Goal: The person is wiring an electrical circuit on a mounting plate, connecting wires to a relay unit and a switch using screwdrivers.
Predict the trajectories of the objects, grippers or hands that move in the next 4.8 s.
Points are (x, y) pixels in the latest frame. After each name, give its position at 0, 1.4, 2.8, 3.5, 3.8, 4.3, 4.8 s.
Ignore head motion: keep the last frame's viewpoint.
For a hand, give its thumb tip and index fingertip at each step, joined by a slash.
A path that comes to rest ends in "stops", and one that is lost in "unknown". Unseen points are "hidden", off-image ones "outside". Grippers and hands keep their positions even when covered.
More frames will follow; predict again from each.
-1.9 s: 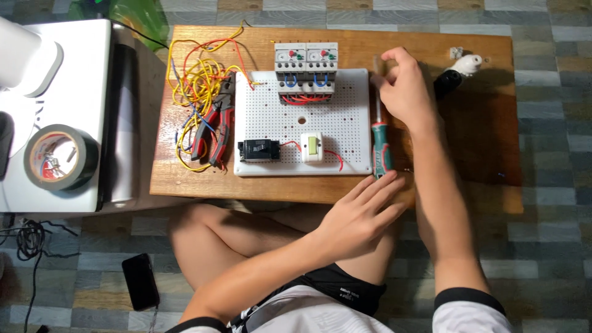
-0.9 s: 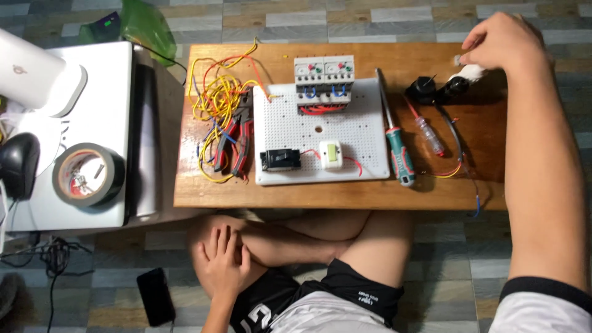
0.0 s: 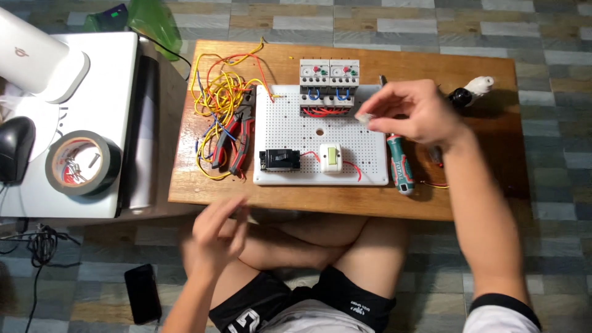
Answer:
small white terminal block: (364, 119) (351, 118) (364, 119) (355, 132) (353, 129) (352, 130) (353, 134)
left hand: (245, 219)/(245, 195) (351, 123)/(348, 118) (348, 126)/(347, 125) (341, 117)/(346, 118) (341, 119)/(346, 119) (340, 120)/(347, 120) (337, 133)/(345, 137)
right hand: (372, 131)/(366, 113) (355, 119)/(352, 124) (369, 125)/(365, 113) (360, 138)/(354, 135) (358, 139)/(356, 138) stops

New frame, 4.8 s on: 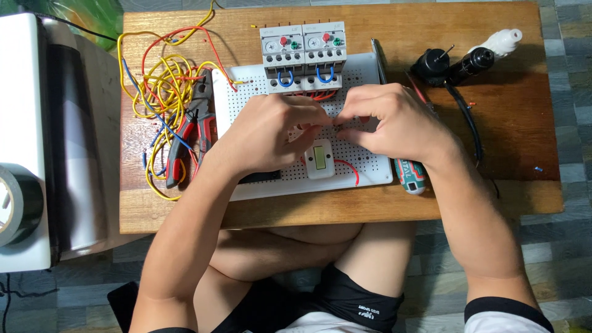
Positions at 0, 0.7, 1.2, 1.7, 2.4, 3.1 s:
green and red handled screwdriver: (410, 173) (410, 173) (410, 173) (410, 173) (410, 173) (400, 131)
left hand: (314, 129)/(325, 131) (309, 132)/(330, 125) (306, 131)/(330, 124) (306, 132)/(330, 124) (307, 139)/(330, 140) (313, 142)/(325, 140)
right hand: (338, 129)/(335, 131) (342, 122)/(332, 124) (342, 123)/(332, 124) (341, 124)/(331, 126) (340, 125)/(338, 121) (407, 192)/(425, 164)

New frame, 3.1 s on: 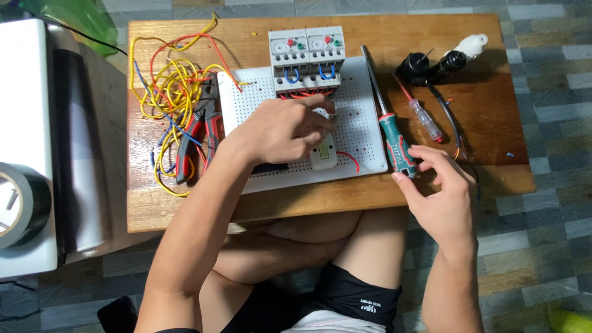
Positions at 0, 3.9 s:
green and red handled screwdriver: (388, 122) (413, 47)
right hand: (399, 177)/(412, 150) (407, 12)/outside

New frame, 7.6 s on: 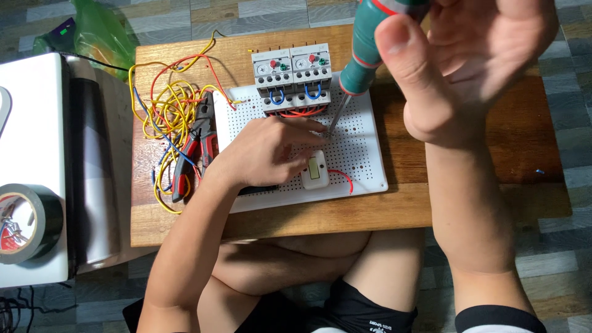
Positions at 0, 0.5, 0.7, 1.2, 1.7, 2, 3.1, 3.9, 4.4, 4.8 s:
green and red handled screwdriver: (356, 78) (344, 85) (265, 176) (318, 293) (314, 287) (313, 285) (496, 91) (361, 86) (369, 85) (371, 86)
left hand: (301, 162)/(321, 146) (304, 158)/(320, 138) (306, 156)/(323, 138) (262, 134)/(256, 128) (299, 166)/(314, 150) stops
right hand: (394, 37)/outside (407, 22)/(414, 40) (381, 69)/outside (246, 193)/(213, 167) (299, 319)/(288, 308) (320, 280)/(320, 272) (588, 89)/outside (386, 50)/outside (392, 49)/outside (397, 48)/outside

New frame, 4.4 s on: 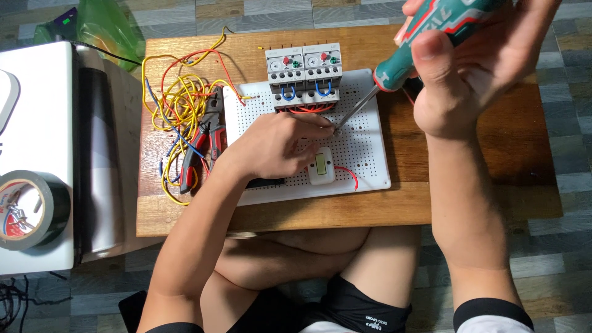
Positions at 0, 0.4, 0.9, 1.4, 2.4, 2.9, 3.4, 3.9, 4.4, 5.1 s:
green and red handled screwdriver: (389, 76) (393, 77) (394, 77) (390, 77) (377, 85) (384, 84) (383, 82) (384, 86) (381, 89) (370, 87)
right hand: (416, 42)/outside (422, 41)/outside (425, 41)/outside (411, 45)/outside (404, 58)/outside (429, 55)/outside (433, 50)/outside (433, 58)/outside (387, 56)/(453, 7) (380, 48)/outside

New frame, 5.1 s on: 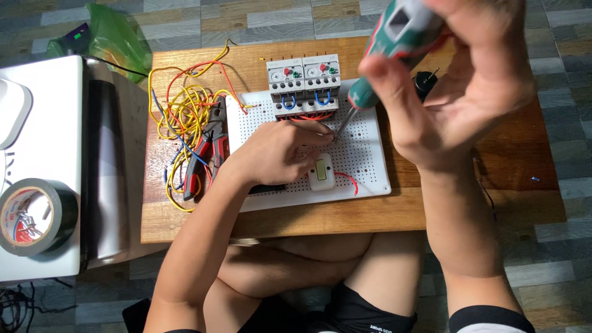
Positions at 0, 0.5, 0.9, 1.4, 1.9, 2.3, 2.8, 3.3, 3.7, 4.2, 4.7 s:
green and red handled screwdriver: (363, 93) (377, 88) (377, 86) (373, 87) (382, 83) (388, 80) (374, 86) (367, 94) (369, 94) (369, 95) (376, 88)
right hand: (369, 56)/outside (386, 43)/outside (415, 55)/outside (409, 54)/outside (407, 51)/outside (405, 14)/outside (421, 40)/outside (408, 70)/(449, 3) (361, 59)/(435, 7) (362, 73)/(439, 16) (378, 44)/(440, 0)

